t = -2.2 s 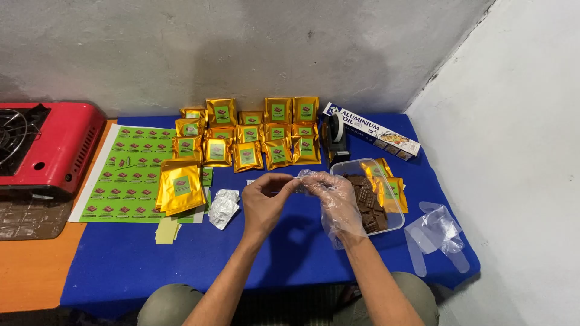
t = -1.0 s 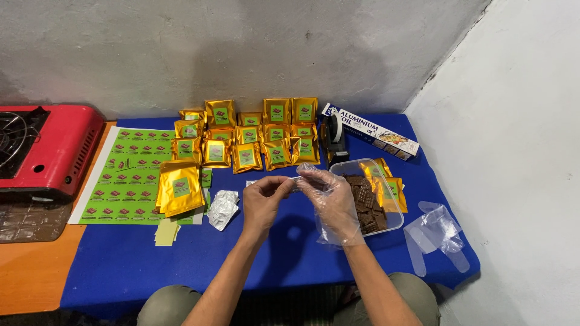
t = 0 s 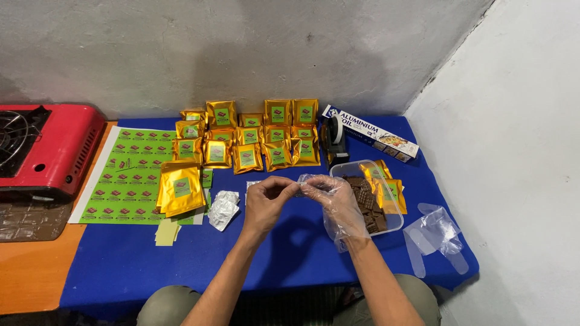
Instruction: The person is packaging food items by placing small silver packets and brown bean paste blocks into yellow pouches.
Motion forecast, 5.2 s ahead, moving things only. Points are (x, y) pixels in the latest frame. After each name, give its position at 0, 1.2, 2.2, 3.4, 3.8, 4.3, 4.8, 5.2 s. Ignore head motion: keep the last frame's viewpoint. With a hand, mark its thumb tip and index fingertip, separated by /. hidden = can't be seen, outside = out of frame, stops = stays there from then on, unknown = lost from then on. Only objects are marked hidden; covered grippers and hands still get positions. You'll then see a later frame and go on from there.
left hand: (300, 184)/(298, 185) (296, 180)/(298, 181) (296, 184)/(300, 171) (300, 180)/(296, 183) stops
right hand: (295, 186)/(299, 185) (308, 176)/(310, 177) (305, 178)/(309, 179) (298, 182)/(299, 181) (296, 183)/(298, 182) (306, 179)/(309, 178) (304, 179)/(307, 179) (301, 178)/(303, 178)

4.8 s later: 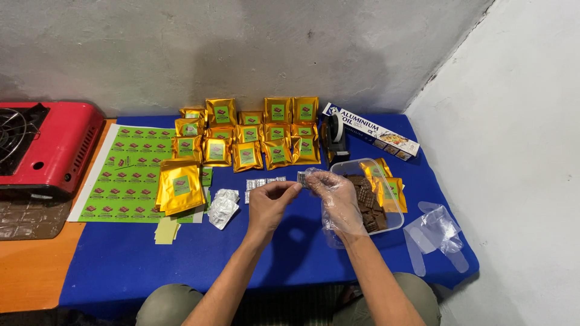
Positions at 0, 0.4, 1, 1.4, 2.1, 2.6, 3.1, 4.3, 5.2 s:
small foil-wrapped chocolate block: (304, 178) (300, 179) (291, 176) (277, 193) (273, 197) (271, 196) (267, 197) (267, 197) hidden
square silver foil sheet: (224, 206) (224, 206) (224, 206) (224, 206) (224, 206) (224, 206) hidden (258, 183) (295, 180)
left hand: (303, 184)/(299, 183) (301, 183)/(298, 182) (292, 182)/(287, 180) (260, 171)/(255, 164) (255, 172)/(252, 164) (256, 172)/(252, 164) (231, 161)/(242, 167) (243, 169)/(236, 163) (277, 187)/(279, 172)
right hand: (304, 177)/(307, 177) (301, 176)/(303, 176) (290, 182)/(297, 176) (277, 197)/(281, 194) (277, 200)/(279, 199) (274, 199)/(277, 199) (272, 185)/(277, 187) (262, 179)/(267, 168) (306, 171)/(312, 168)

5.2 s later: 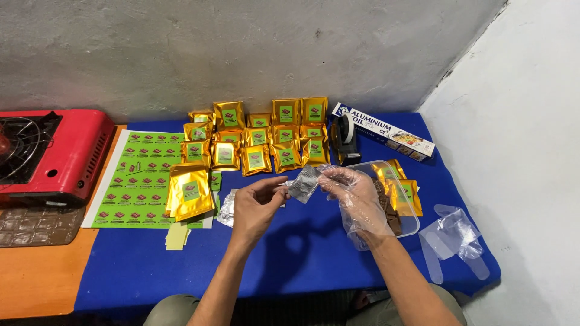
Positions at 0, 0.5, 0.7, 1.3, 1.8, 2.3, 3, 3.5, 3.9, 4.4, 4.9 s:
square silver foil sheet: (304, 185) (299, 183) (303, 185) (302, 192) (296, 201) (290, 203) (287, 205) (285, 206) stops
left hand: (285, 194)/(287, 179) (290, 194)/(285, 179) (296, 196)/(290, 182) (288, 184)/(287, 177) (295, 193)/(287, 174) (291, 191)/(284, 175) (289, 189)/(283, 173) (287, 187)/(280, 172) (284, 187)/(280, 172) (277, 188)/(273, 165) (281, 192)/(282, 166)
right hand: (315, 178)/(320, 174) (306, 180)/(313, 172) (300, 189)/(308, 176) (303, 194)/(302, 189) (296, 190)/(297, 173) (290, 194)/(294, 182) (288, 194)/(293, 184) (288, 197)/(291, 185) stops

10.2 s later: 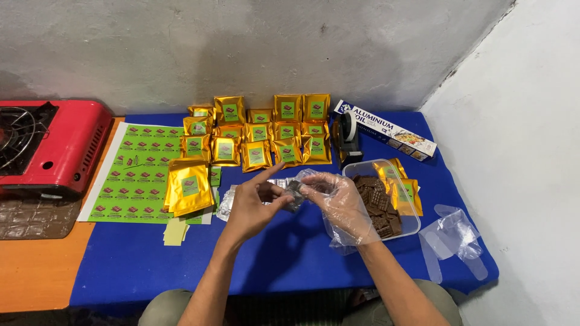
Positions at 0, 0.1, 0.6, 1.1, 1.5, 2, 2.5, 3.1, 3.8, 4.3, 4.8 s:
square silver foil sheet: (294, 196) (294, 195) (296, 189) (295, 190) (296, 189) (316, 193) (315, 184) (300, 190) (302, 191) (305, 194) (306, 195)
left hand: (293, 202)/(285, 164) (291, 199)/(286, 163) (293, 193)/(287, 164) (291, 191)/(286, 168) (294, 189)/(287, 176) (310, 197)/(302, 185) (321, 195)/(317, 189) (296, 187)/(295, 188) stops
right hand: (297, 189)/(301, 178) (300, 188)/(303, 177) (301, 186)/(304, 171) (319, 177)/(320, 160) (373, 178)/(371, 174) (320, 192)/(325, 194) (313, 199)/(314, 194) (369, 192)/(369, 186) (383, 196)/(380, 196) (369, 191)/(367, 183) (365, 197)/(366, 190)

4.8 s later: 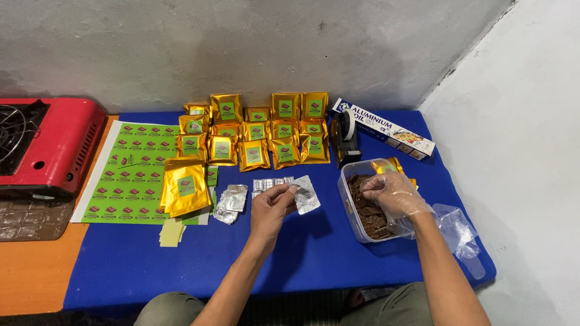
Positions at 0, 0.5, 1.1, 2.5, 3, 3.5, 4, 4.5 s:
small brown chocolate block: (364, 192) (317, 192) (308, 195) (297, 202) (298, 205) (302, 195) (306, 190) (298, 196)
left hand: (297, 189)/(295, 186) (302, 191)/(300, 187) (307, 196)/(302, 188) unknown
right hand: (362, 196)/(363, 189) (321, 192)/(327, 186) (307, 196)/(311, 185) (301, 198)/(302, 187) (301, 200)/(302, 188) (306, 195)/(305, 183) (302, 190)/(308, 177) (299, 196)/(304, 188)

